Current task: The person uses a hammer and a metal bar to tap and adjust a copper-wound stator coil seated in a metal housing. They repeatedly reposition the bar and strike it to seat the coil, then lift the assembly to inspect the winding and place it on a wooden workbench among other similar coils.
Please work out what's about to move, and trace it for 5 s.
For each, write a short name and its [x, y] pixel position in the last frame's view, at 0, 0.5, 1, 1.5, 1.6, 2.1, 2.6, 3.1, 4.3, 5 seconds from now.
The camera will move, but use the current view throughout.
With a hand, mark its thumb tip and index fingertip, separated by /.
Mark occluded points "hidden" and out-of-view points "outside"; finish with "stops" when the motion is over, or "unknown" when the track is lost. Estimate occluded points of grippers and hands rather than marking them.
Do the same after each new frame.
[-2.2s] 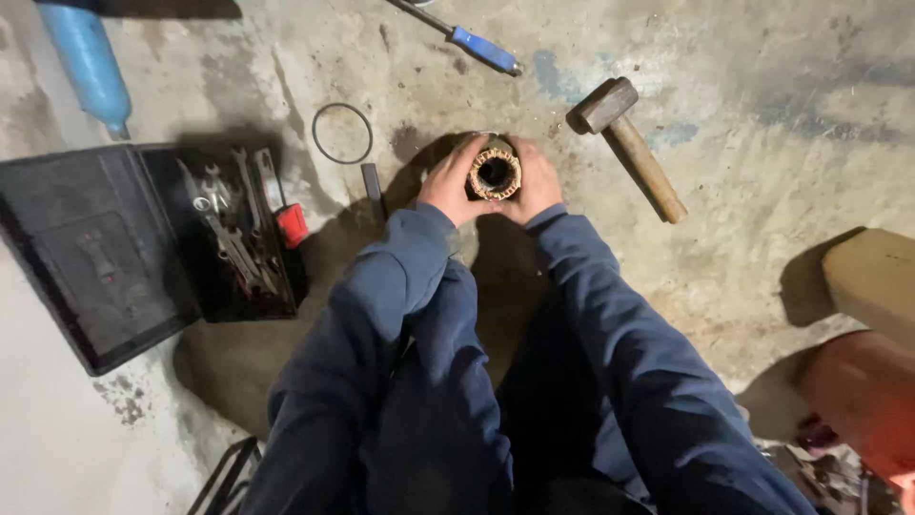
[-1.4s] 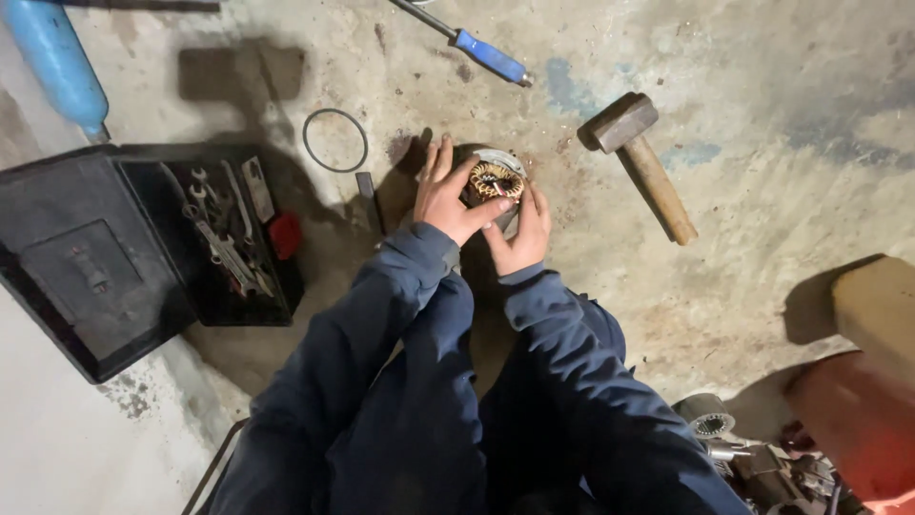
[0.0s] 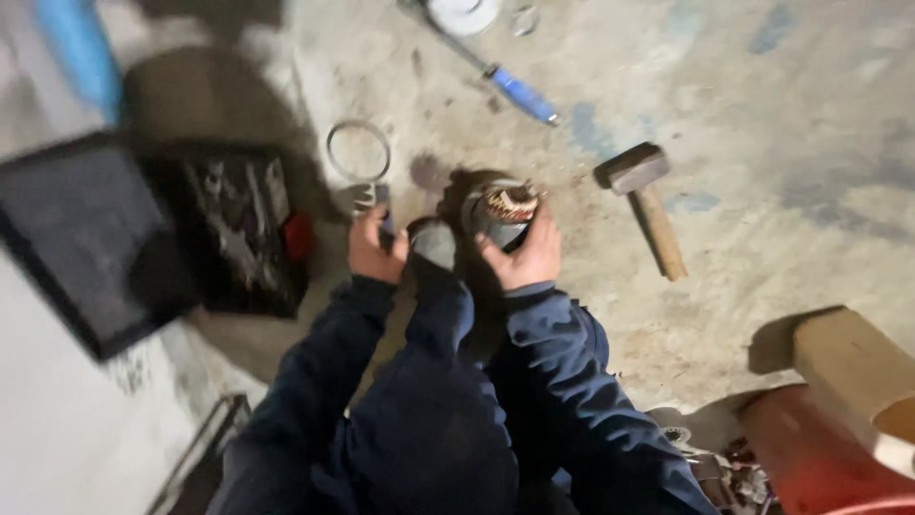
copper-wound stator: [508, 213] [518, 242] [518, 242] [507, 218] [503, 232] [504, 236] [504, 235] [504, 235] [520, 237] [528, 229]
flat dark metal bar: [383, 217] [388, 205] [553, 211] [537, 215] [535, 236] [522, 247] [514, 240] [512, 238] [513, 192] [518, 186]
left hand: [406, 229]/[384, 200] [401, 218]/[380, 207] [540, 226]/[541, 210] [512, 258]/[487, 187] [506, 270]/[488, 202] [504, 273]/[489, 203] [504, 275]/[486, 200] [508, 274]/[489, 202] [525, 199]/[522, 161] [532, 184]/[519, 165]
right hand: [481, 234]/[544, 191] [540, 253]/[587, 216] [569, 216]/[575, 192] [542, 219]/[554, 209] [538, 246]/[552, 233] [522, 275]/[530, 253] [515, 271]/[514, 247] [511, 270]/[514, 248] [509, 193]/[526, 180] [635, 235]/[677, 215]

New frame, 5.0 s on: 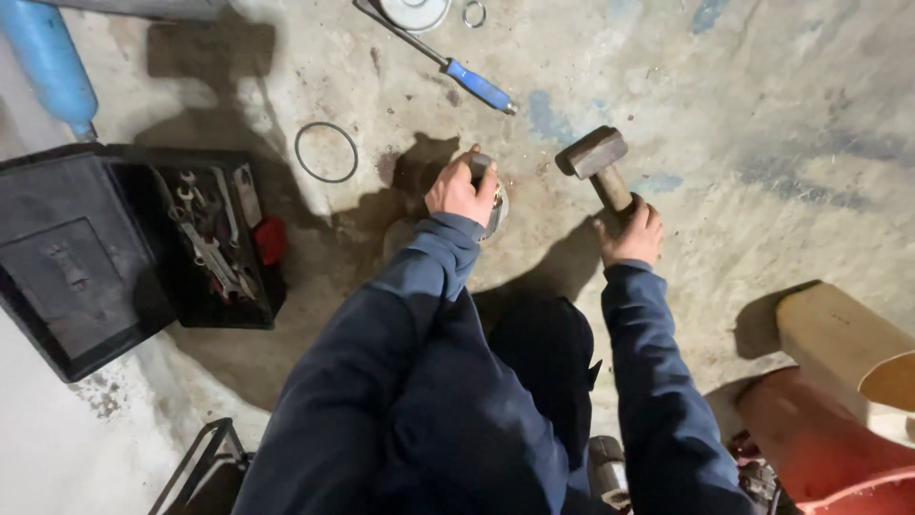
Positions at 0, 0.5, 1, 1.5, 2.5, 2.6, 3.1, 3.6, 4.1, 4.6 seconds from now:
copper-wound stator: [492, 209] [497, 206] hidden hidden hidden hidden [486, 230] [491, 221] [484, 222] [478, 208]
flat dark metal bar: [480, 170] [485, 173] [486, 174] [493, 209] [484, 173] [486, 191] [477, 194] [471, 181] [456, 179] [428, 170]
wooden-handled hammer: [609, 185] [596, 176] [585, 128] [586, 201] [546, 183] [581, 183] [626, 239] [589, 246] [595, 240] [595, 240]
left hand: [493, 166]/[479, 150] [495, 171]/[479, 149] [496, 172]/[482, 156] [500, 184]/[476, 168] [497, 181]/[477, 158] [495, 181]/[473, 157] [495, 198]/[483, 188] [484, 187]/[482, 185] [457, 174]/[458, 171] [434, 170]/[436, 167]
right hand: [602, 216]/[640, 193] [612, 224]/[623, 187] [593, 182]/[614, 125] [600, 238]/[612, 197] [565, 231]/[575, 204] [583, 239]/[598, 203] [602, 269]/[613, 258] [581, 276]/[589, 267] [456, 262]/[519, 203] [456, 235]/[503, 193]

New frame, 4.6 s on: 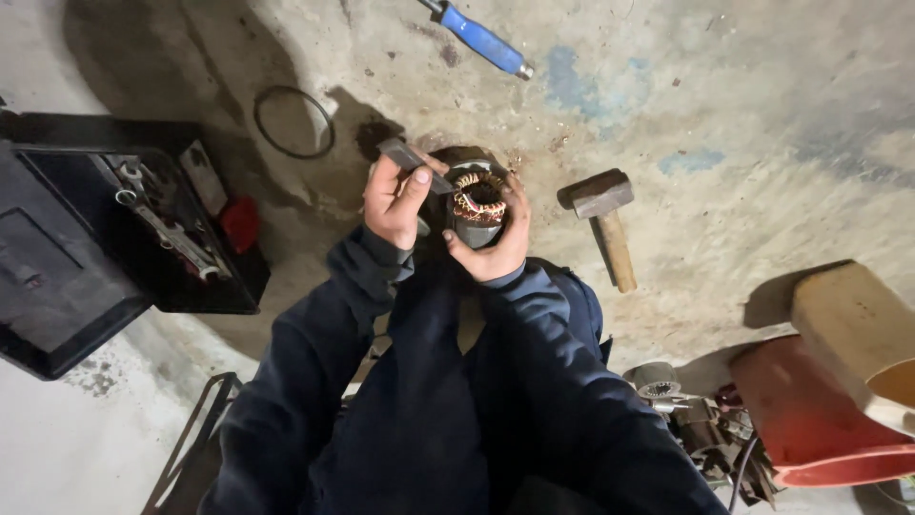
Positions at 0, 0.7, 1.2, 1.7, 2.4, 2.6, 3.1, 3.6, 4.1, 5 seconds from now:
copper-wound stator: [478, 207] [478, 217] [477, 212] [480, 214] [492, 205] [498, 199] [509, 213] hidden hidden hidden
flat dark metal bar: [416, 167] [464, 202] [456, 189] [453, 195] [472, 186] [478, 192] [505, 190] [514, 189] [520, 173] [519, 203]
wooden-handled hammer: [609, 223] [609, 223] [609, 223] [609, 223] [609, 223] [609, 223] [609, 223] [611, 229] [659, 194] [746, 209]
left hand: [423, 169]/[427, 162] [469, 210]/[473, 189] [462, 199]/[466, 184] [462, 201]/[464, 187] [488, 181]/[483, 169] [492, 186]/[485, 176] [516, 194]/[503, 168] [524, 197]/[508, 177] [522, 191]/[510, 166] [521, 218]/[508, 192]
right hand: [452, 232]/[507, 188] [448, 241]/[515, 186] [448, 236]/[518, 184] [451, 244]/[527, 185] [445, 227]/[521, 177] [451, 223]/[530, 178] [476, 245]/[534, 200] [595, 236]/[633, 212] [629, 243]/[658, 201] [702, 254]/[741, 227]

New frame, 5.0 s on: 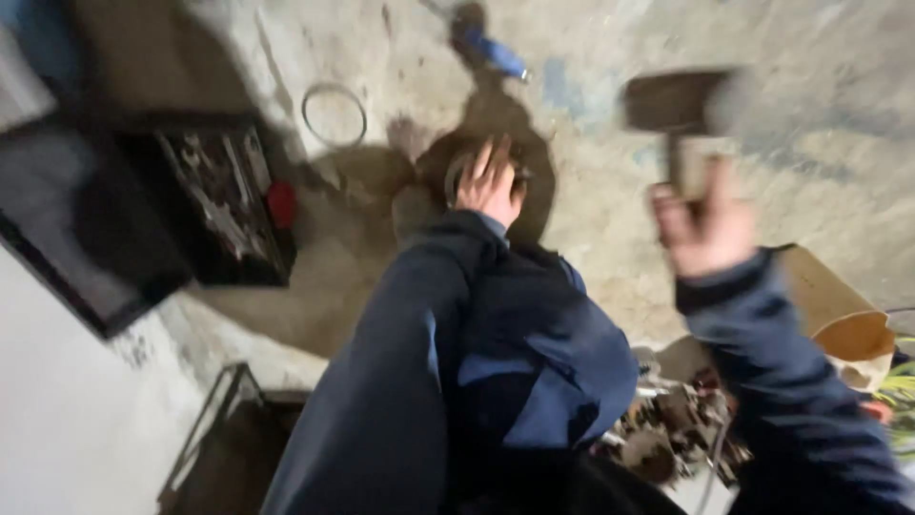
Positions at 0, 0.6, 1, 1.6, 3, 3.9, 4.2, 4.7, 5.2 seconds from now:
copper-wound stator: hidden hidden hidden hidden [489, 204] [476, 223] [479, 223] [481, 219] [489, 212]
flat dark metal bar: [519, 182] [511, 183] [514, 188] [508, 195] [507, 202] [595, 232] [540, 243] stops
wooden-handled hammer: [689, 160] [833, 212] [644, 200] [673, 206] [616, 199] stops
left hand: [521, 194]/[510, 172] [521, 190]/[507, 166] [519, 197]/[504, 179] [515, 191]/[504, 186] [499, 228]/[478, 165] [482, 246]/[471, 203] [479, 248]/[472, 201] [482, 245]/[475, 201] [491, 235]/[487, 202]
right hand: [660, 193]/[687, 175] [712, 218]/[741, 189] [622, 226]/[641, 202] [642, 222]/[653, 214] [502, 209]/[505, 195] [641, 238]/[621, 235] [577, 245]/[560, 244] stops

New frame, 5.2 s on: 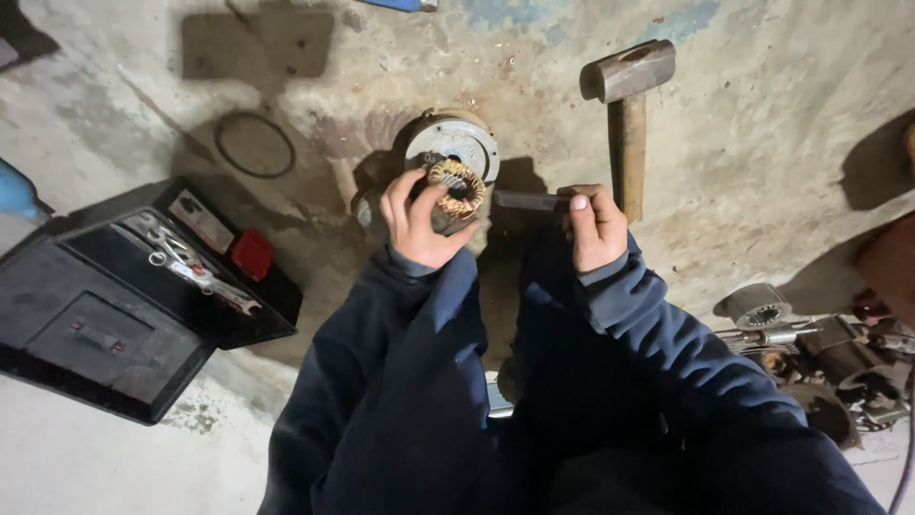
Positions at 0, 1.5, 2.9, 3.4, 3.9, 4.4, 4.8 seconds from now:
flat dark metal bar: [539, 203] [508, 215] [480, 169] [484, 170] [472, 179] [464, 168] [458, 159]
left hand: [472, 219]/[440, 184] [468, 235]/[446, 206] [479, 223]/[445, 193] [479, 222]/[444, 186] [480, 218]/[443, 174] [483, 205]/[441, 147] [465, 159]/[459, 128]
right hand: [579, 196]/[563, 196] [527, 237]/[530, 214] [493, 183]/[493, 160] [500, 184]/[505, 161] [480, 192]/[478, 166] [463, 169]/[469, 151] [458, 168]/[463, 148]

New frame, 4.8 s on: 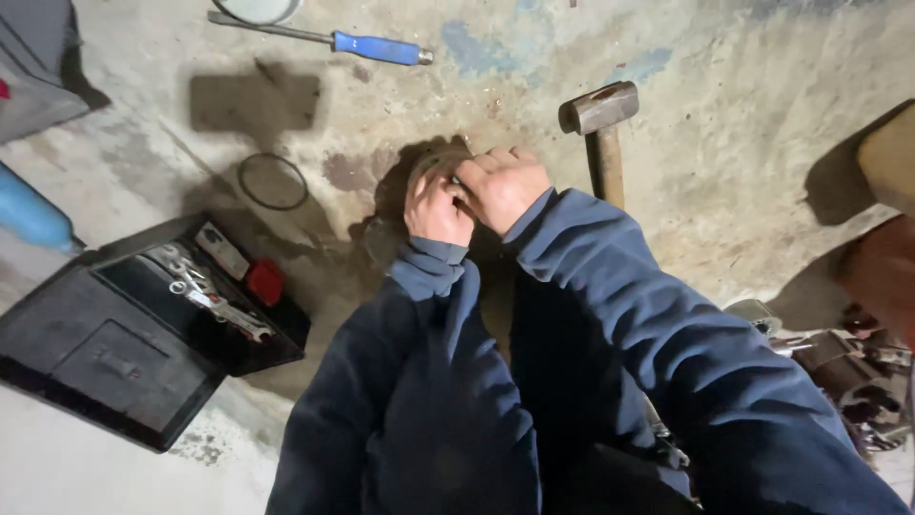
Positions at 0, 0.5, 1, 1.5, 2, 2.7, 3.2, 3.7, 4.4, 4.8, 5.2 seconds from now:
copper-wound stator: [460, 203] [463, 194] [472, 185] hidden hidden hidden hidden hidden hidden hidden [466, 217]
flat dark metal bar: [456, 183] [468, 175] [478, 172] [484, 177] [480, 175] [496, 167] [489, 188] [485, 194] [479, 188] [481, 211] [469, 217]
wooden-handled hammer: [605, 145] [616, 148] [622, 147] [568, 183] [786, 129] [571, 176] [563, 203] [682, 165] [606, 177] [542, 217] [611, 183]
left hand: [462, 183]/[456, 157] [475, 181]/[463, 157] [485, 180]/[464, 160] [486, 186]/[468, 169] [489, 188]/[471, 166] [498, 187]/[470, 154] [492, 187]/[465, 154] [493, 197]/[474, 180] [490, 199]/[472, 161] [499, 214]/[480, 169] [487, 213]/[473, 204]
right hand: [457, 189]/[461, 172] [604, 152]/[629, 126] [611, 184]/[632, 162] [566, 228]/[588, 174] [689, 166]/[787, 119] [565, 239]/[585, 189] [564, 241]/[584, 205] [637, 219]/[658, 192] [592, 226]/[614, 183] [543, 262]/[561, 233] [600, 216]/[610, 210]

